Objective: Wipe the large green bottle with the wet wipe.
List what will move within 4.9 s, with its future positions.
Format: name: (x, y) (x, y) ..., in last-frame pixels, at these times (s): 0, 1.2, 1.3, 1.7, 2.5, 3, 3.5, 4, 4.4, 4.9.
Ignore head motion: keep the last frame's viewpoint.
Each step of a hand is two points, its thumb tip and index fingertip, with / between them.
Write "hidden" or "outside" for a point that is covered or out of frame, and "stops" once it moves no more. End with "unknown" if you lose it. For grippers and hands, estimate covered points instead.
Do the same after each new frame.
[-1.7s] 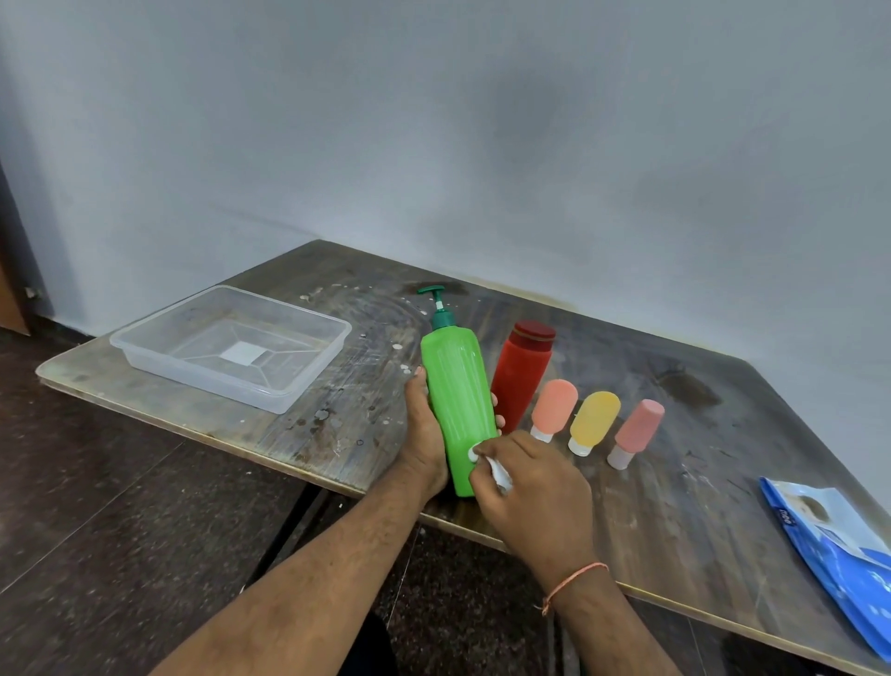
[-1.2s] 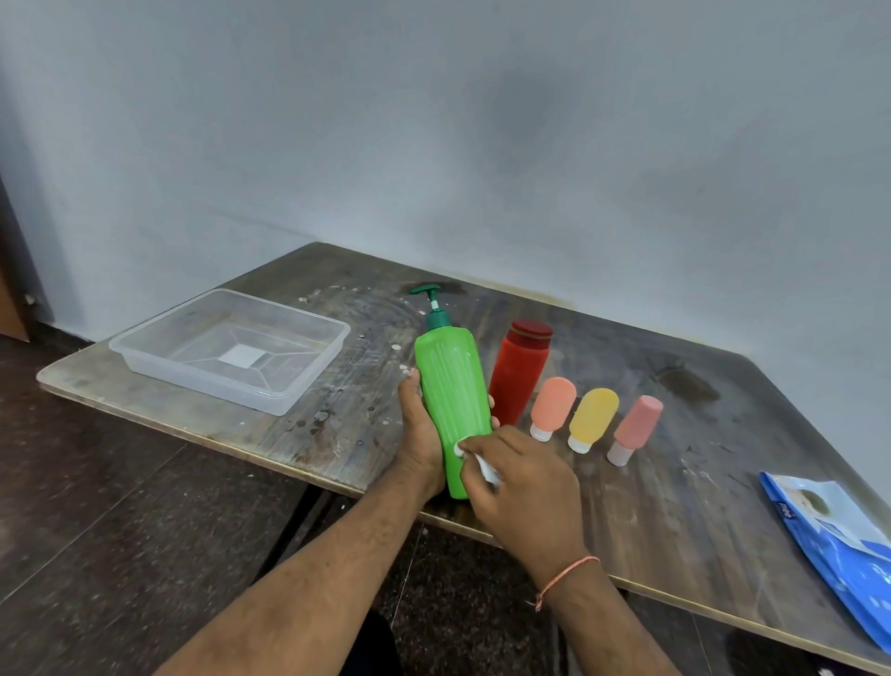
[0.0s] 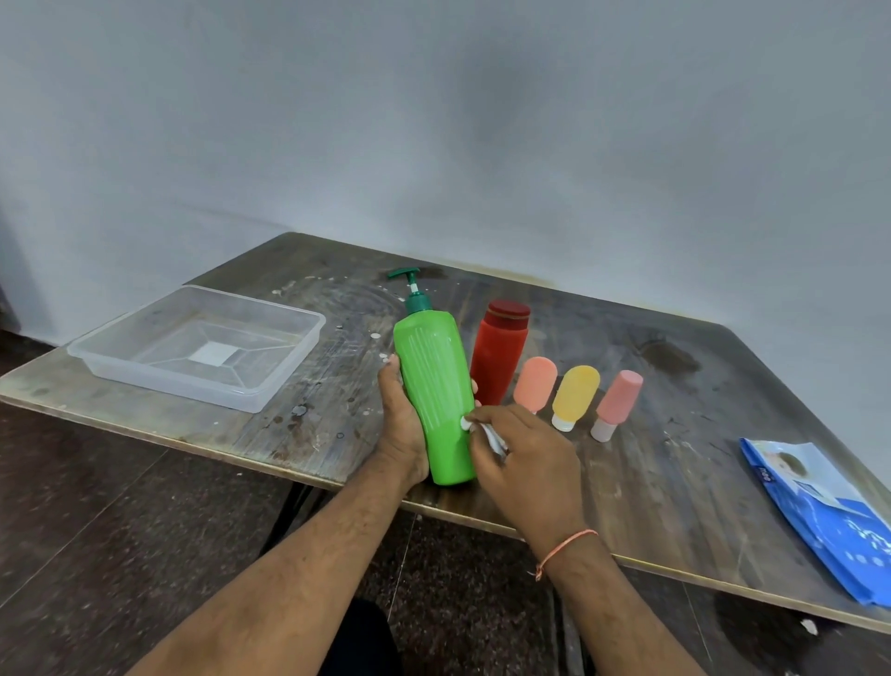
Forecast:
white wet wipe: (489, 436) (497, 443) (500, 434) (498, 425) (486, 428) (490, 419) (478, 429) (463, 427) stops
right hand: (480, 427)/(473, 419) (487, 437)/(479, 426) (490, 425)/(483, 415) (486, 416)/(480, 407) (477, 419)/(469, 411) (478, 409)/(473, 403) (465, 419)/(463, 415) (451, 418)/(451, 413) stops

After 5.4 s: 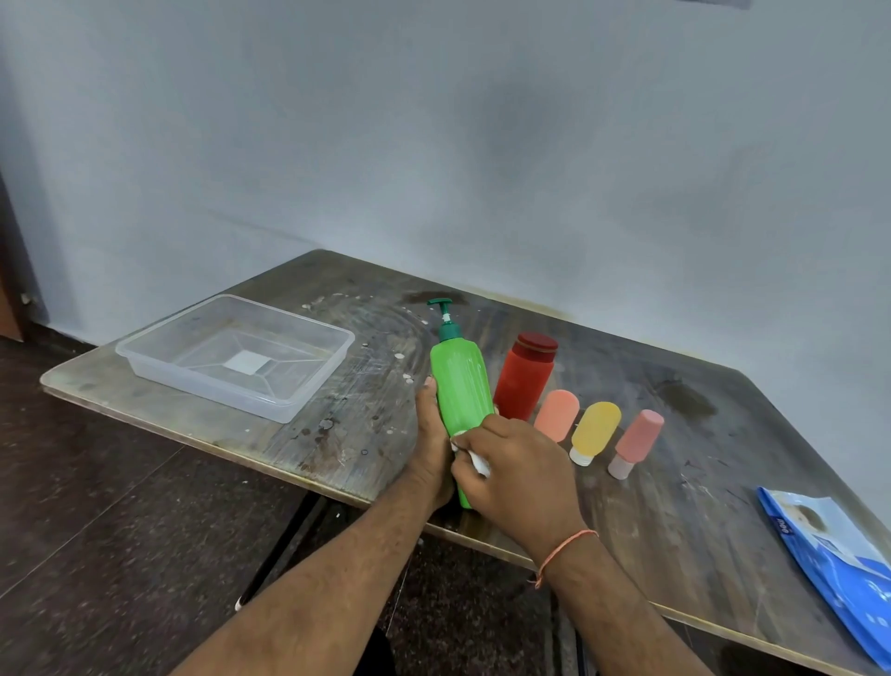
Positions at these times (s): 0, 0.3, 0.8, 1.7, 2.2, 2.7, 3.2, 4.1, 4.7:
white wet wipe: (476, 461) (478, 455) (493, 441) (501, 447) (495, 444) (503, 434) (499, 442) (515, 426) (521, 424)
right hand: (463, 452)/(462, 447) (467, 447)/(465, 440) (479, 431)/(479, 427) (488, 437)/(485, 435) (483, 435)/(477, 431) (491, 423)/(490, 422) (488, 432)/(482, 429) (504, 418)/(498, 413) (510, 415)/(506, 408)

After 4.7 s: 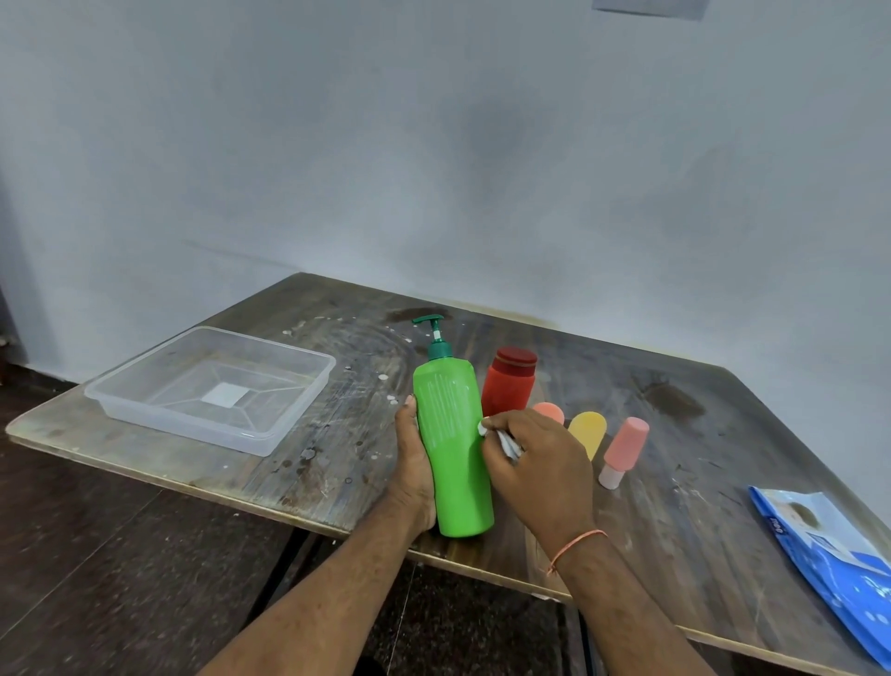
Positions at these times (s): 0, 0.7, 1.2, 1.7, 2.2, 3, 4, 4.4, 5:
white wet wipe: (504, 442) (500, 433) (498, 439) (488, 434) (471, 450) (447, 448) (436, 443) (462, 448) (468, 438)
right hand: (492, 433)/(488, 427) (489, 423)/(485, 419) (485, 429)/(481, 426) (475, 425)/(472, 421) (457, 443)/(455, 437) (438, 442)/(437, 438) (426, 438)/(425, 438) (448, 441)/(448, 437) (454, 429)/(452, 426)

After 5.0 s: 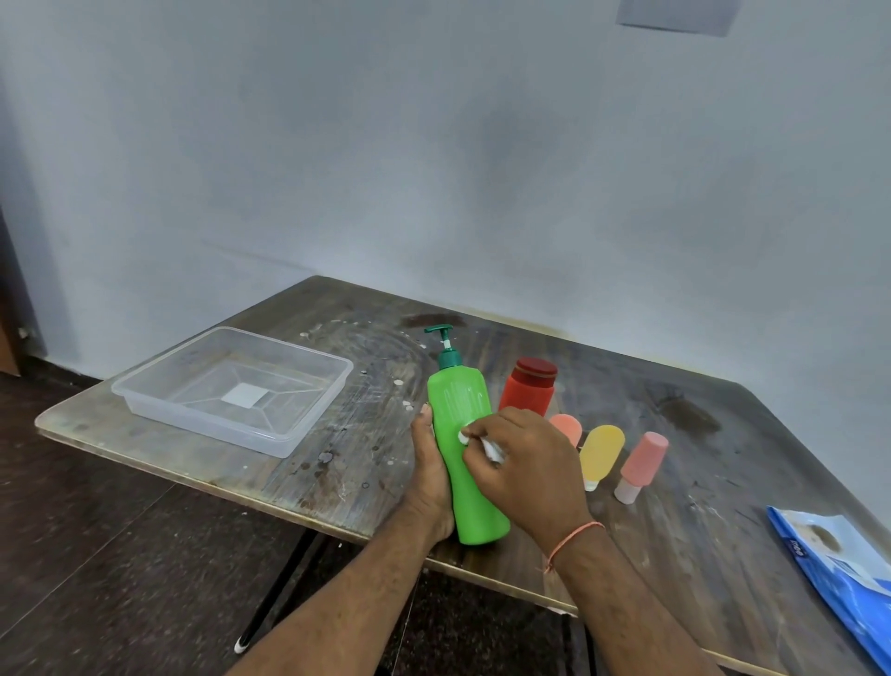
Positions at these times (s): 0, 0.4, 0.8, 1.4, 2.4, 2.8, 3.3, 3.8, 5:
white wet wipe: (487, 447) (505, 441) (515, 431) (521, 424) (517, 407) (510, 397) (494, 416) (494, 427) (484, 405)
left hand: (429, 407)/(490, 425) (432, 406)/(491, 423) (439, 408)/(491, 425) (439, 409)/(499, 429) (442, 408)/(504, 434) (447, 405)/(502, 429) (440, 408)/(495, 418) stops
right hand: (474, 438)/(472, 434) (492, 431)/(488, 427) (503, 424)/(496, 415) (510, 415)/(504, 408) (508, 402)/(501, 393) (502, 388)/(493, 383) (480, 407)/(478, 402) (481, 417)/(480, 413) (471, 398)/(467, 392)

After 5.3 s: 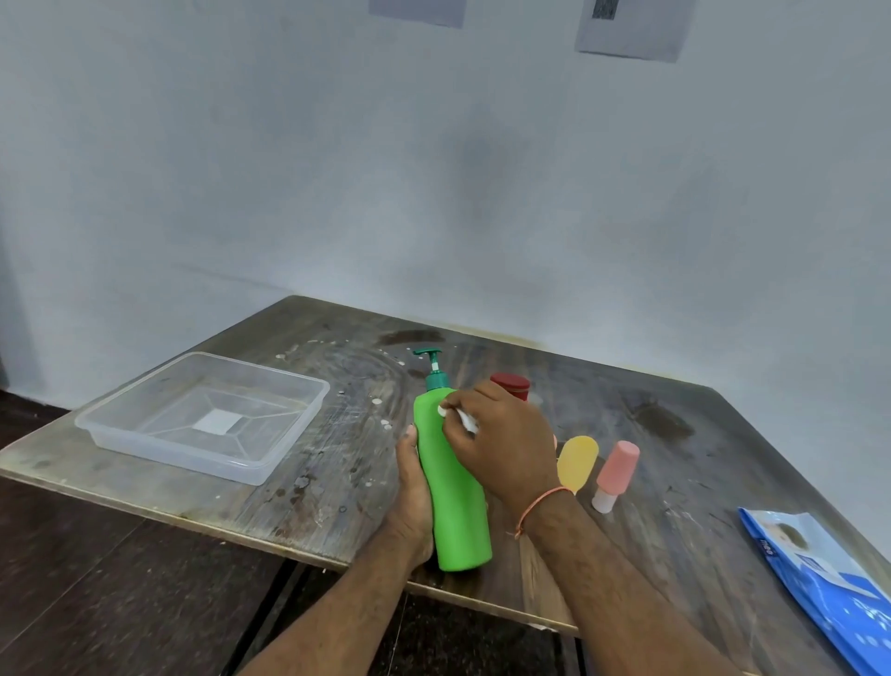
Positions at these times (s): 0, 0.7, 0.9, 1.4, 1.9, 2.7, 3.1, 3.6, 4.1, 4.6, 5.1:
white wet wipe: (464, 418) (444, 422) (439, 446) (444, 431) (440, 443) (437, 404) (466, 427) (471, 424) (487, 471) (486, 503) (471, 501)
left hand: (415, 428)/(472, 437) (419, 428)/(465, 434) (427, 435)/(460, 435) (419, 429)/(468, 435) (422, 430)/(461, 431) (418, 428)/(480, 446) (420, 425)/(483, 453) (417, 426)/(483, 452) (417, 426)/(476, 443) stops
right hand: (450, 410)/(447, 406) (425, 415)/(423, 410) (415, 440)/(417, 436) (426, 427)/(423, 421) (418, 436)/(416, 433) (441, 405)/(435, 397) (450, 423)/(446, 419) (468, 428)/(465, 421) (470, 469)/(469, 466) (473, 501)/(467, 498) (451, 497)/(445, 492)

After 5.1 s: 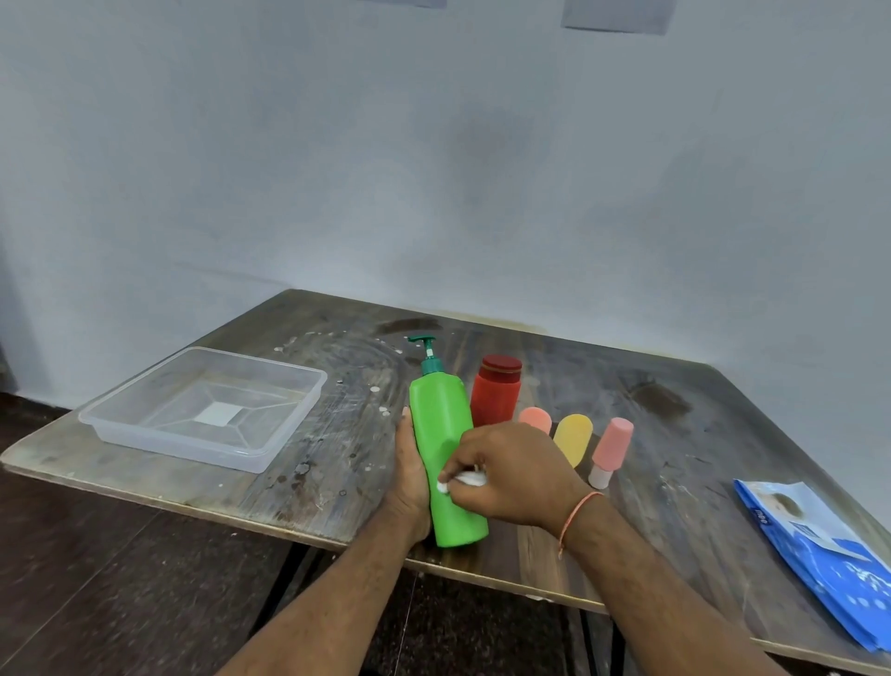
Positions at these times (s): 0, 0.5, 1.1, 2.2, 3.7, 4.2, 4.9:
large green pump bottle: (445, 446) (446, 446) (444, 445) (438, 443) (455, 447) (452, 441) (419, 412)
white wet wipe: (465, 479) (475, 522) (455, 510) (530, 510) (540, 513) (538, 511) (488, 499)
left hand: (411, 411)/(469, 427) (409, 407)/(473, 433) (410, 408)/(472, 434) (399, 410)/(462, 430) (486, 510)/(440, 437) (475, 492)/(469, 456) (389, 394)/(455, 413)
right hand: (445, 475)/(440, 471) (452, 518)/(442, 514) (441, 514)/(433, 510) (523, 501)/(521, 492) (534, 499)/(530, 489) (534, 500)/(530, 490) (481, 490)/(482, 480)

